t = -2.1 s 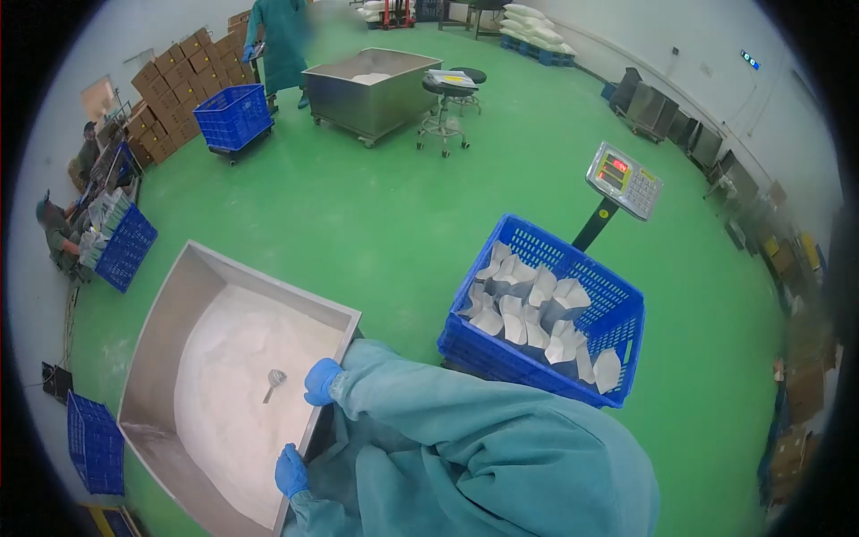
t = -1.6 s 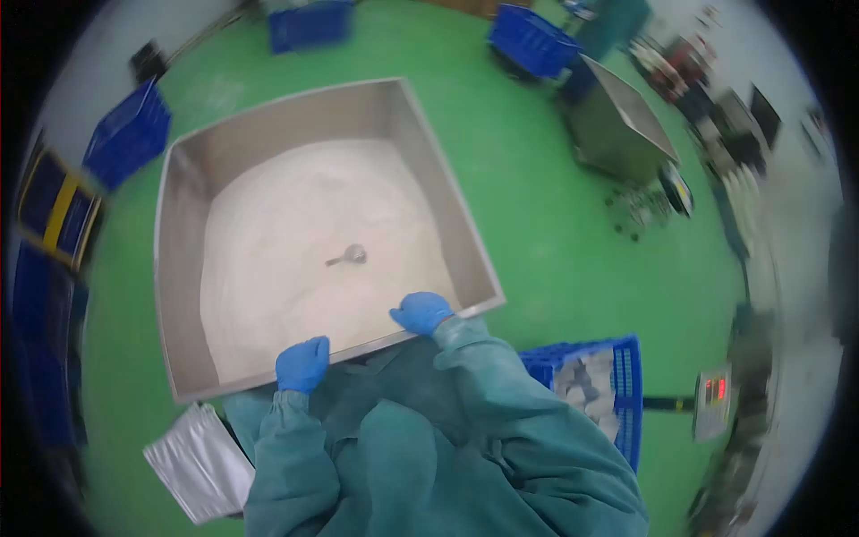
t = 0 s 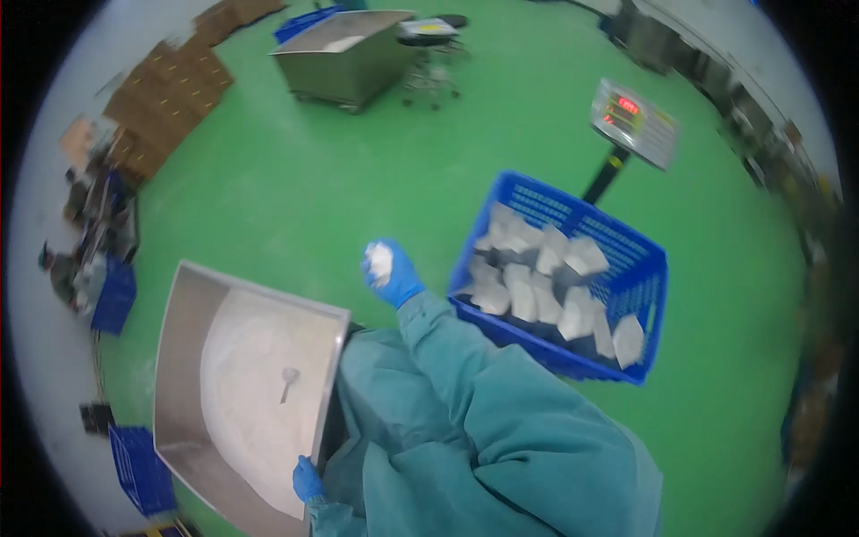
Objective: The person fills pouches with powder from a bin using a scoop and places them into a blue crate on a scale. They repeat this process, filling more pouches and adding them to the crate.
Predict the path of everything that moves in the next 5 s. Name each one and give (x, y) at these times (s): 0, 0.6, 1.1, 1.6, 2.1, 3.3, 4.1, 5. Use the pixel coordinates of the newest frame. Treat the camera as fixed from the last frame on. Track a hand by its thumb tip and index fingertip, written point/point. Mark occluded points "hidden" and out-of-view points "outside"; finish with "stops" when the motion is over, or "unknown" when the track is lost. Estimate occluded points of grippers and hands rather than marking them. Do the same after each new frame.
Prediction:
left hand: (302, 456)/(310, 463) (297, 456)/(305, 469) (298, 455)/(306, 469) (301, 459)/(311, 467) (302, 462)/(311, 470) (295, 457)/(294, 458) (301, 463)/(308, 470) (296, 476)/(303, 481)
right hand: (384, 242)/(376, 246) (593, 237)/(582, 242) (477, 234)/(473, 227) (315, 389)/(324, 382) (320, 391)/(328, 385) (276, 403)/(286, 400) (575, 208)/(571, 213) (338, 273)/(342, 279)

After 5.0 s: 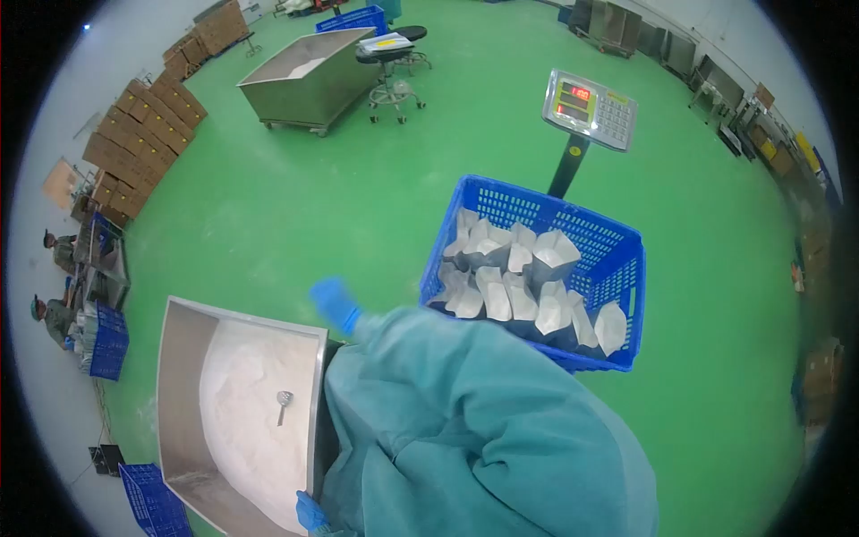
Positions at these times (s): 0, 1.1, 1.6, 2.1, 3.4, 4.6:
metal scoop: (283, 403) (283, 403) (283, 403) (283, 403) (281, 399) (265, 421)

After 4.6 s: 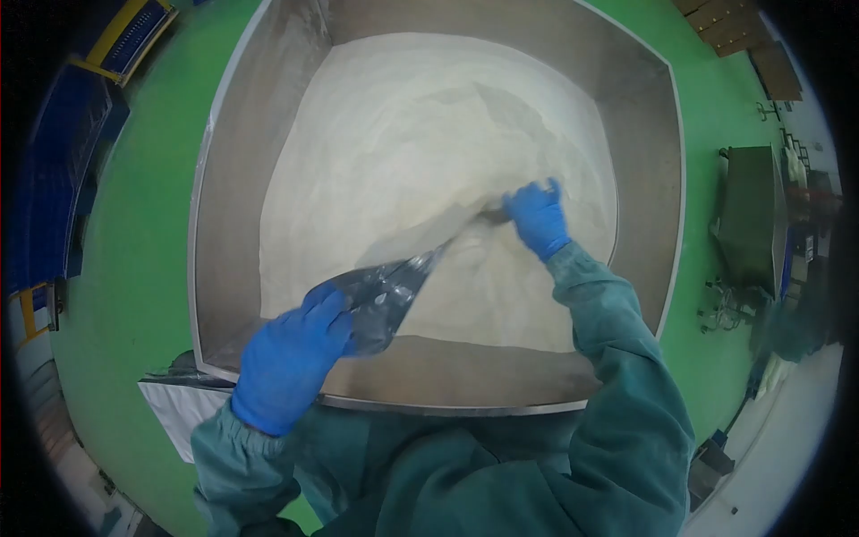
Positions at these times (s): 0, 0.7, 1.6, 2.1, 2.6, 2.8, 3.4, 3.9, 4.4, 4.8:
metal scoop: (494, 215) (475, 303) (553, 207) (493, 318) (507, 239) (569, 187) (503, 302) (527, 264) (524, 281) (524, 281)
silver foil pouch: (380, 298) (465, 260) (471, 265) (471, 268) (467, 269) (467, 269) (469, 267) (461, 286) (464, 264) (582, 281)
left hand: (329, 340)/(341, 321) (427, 274)/(424, 269) (449, 285)/(446, 275) (446, 290)/(445, 285) (449, 296)/(448, 296) (446, 292)/(443, 289) (443, 286)/(438, 283) (511, 295)/(516, 288) (431, 292)/(428, 291) (457, 290)/(457, 274)
right hand: (520, 208)/(514, 204) (517, 301)/(513, 298) (578, 221)/(571, 210) (536, 311)/(533, 308) (572, 257)/(567, 252) (625, 216)/(614, 182) (542, 300)/(539, 299) (593, 308)/(599, 309) (503, 255)/(514, 250) (661, 288)/(649, 295)

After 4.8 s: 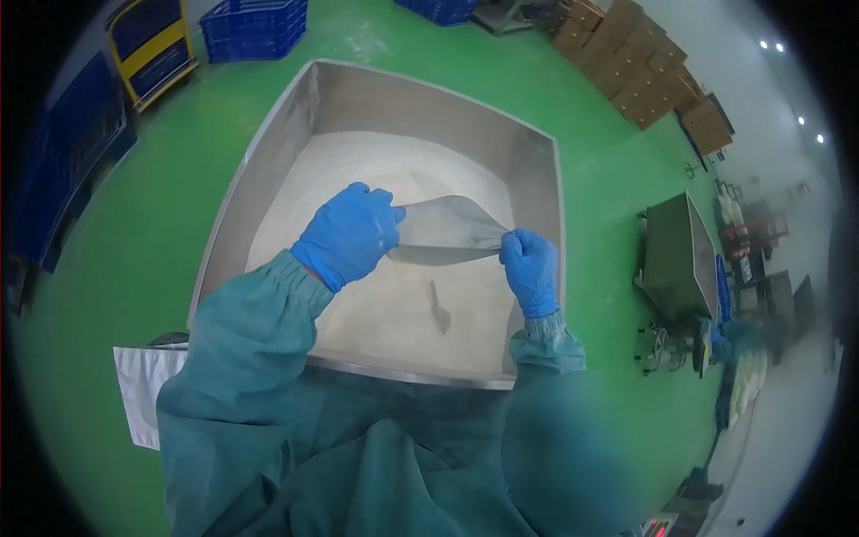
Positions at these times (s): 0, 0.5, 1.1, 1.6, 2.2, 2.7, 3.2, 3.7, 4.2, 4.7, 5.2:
silver foil pouch: (447, 231) (451, 359) (609, 477) outside outside stops
left hand: (384, 235)/(385, 229) (388, 356)/(389, 356) (458, 192)/(464, 150) (359, 328)/(356, 321) (361, 323)/(354, 326) (378, 334)/(372, 334) (381, 356)/(370, 348) (337, 340)/(320, 346) (323, 342)/(313, 348) (320, 357)/(307, 356) (318, 393)/(301, 395)
right hand: (505, 242)/(503, 252) (479, 389)/(488, 339) (655, 502)/(653, 484) outside outside (576, 511)/(574, 506) (440, 392)/(449, 378) (484, 382)/(487, 374) (493, 383)/(497, 377) (479, 402)/(493, 399) (474, 434)/(481, 429)

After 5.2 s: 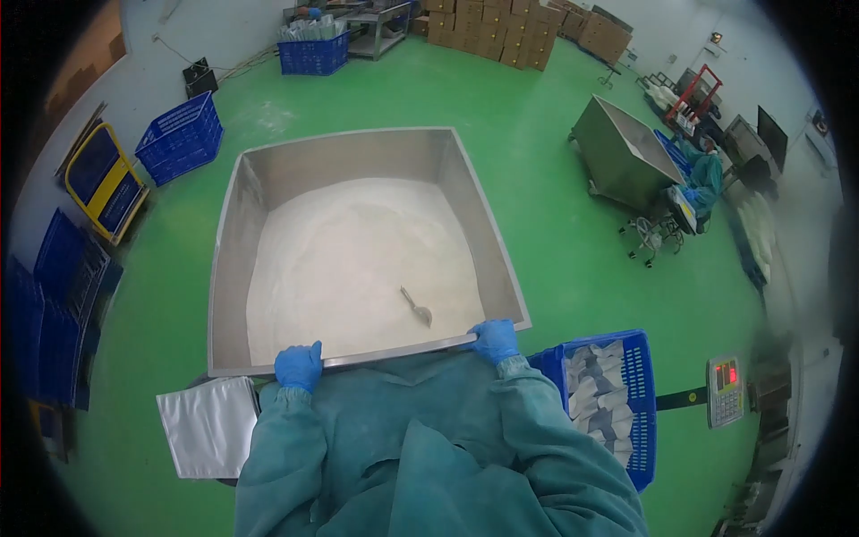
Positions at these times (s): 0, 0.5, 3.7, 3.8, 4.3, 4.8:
silver foil pouch: (620, 423) (620, 423) (622, 449) (624, 446) (624, 454) (624, 454)
left hand: (317, 345)/(308, 358) (327, 366)/(314, 375) (252, 458)/(250, 447) (251, 454)/(248, 442) unknown
right hand: (464, 340)/(471, 336) (477, 366)/(481, 361) (658, 451)/(652, 451) (657, 436)/(653, 439) unknown

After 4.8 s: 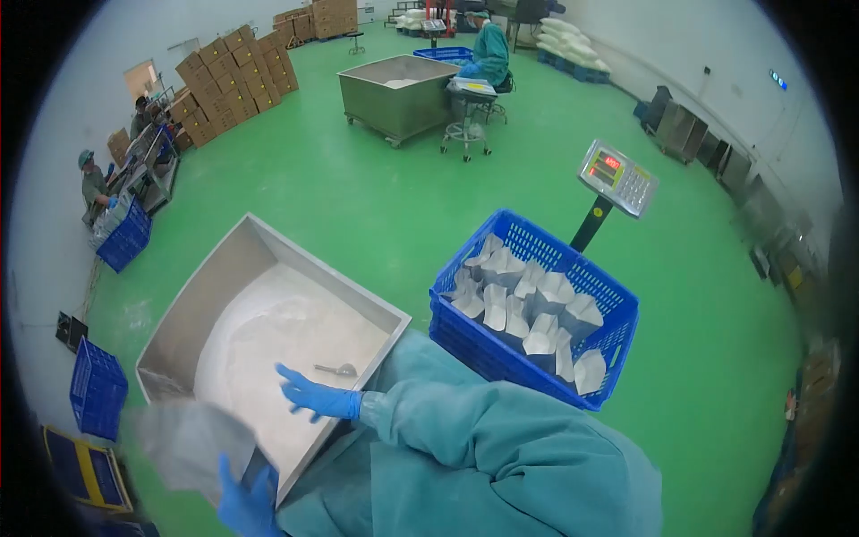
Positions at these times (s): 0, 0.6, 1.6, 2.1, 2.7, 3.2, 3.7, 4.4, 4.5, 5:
metal scoop: (341, 371) (341, 371) (266, 286) (336, 412) (261, 392) (327, 361) (301, 376) (304, 344) (339, 381) (283, 371)
silver foil pouch: (192, 446) (234, 391) (245, 426) (248, 422) (264, 416) stops
left hand: (257, 476)/(222, 458) (259, 452)/(250, 430) (256, 444)/(252, 439) (262, 434)/(257, 429) (281, 421)/(280, 422) (273, 427)/(269, 422) (273, 425)/(270, 423) (272, 425)/(270, 424) (271, 426)/(268, 423) (277, 427)/(276, 426)
right hand: (294, 414)/(284, 383) (225, 369)/(222, 368) (274, 275)/(271, 274) (339, 393)/(340, 391) (264, 363)/(258, 361) (326, 348)/(326, 347) (296, 353)/(302, 350) (311, 333)/(304, 334) (337, 364)/(335, 365) (281, 346)/(286, 340)

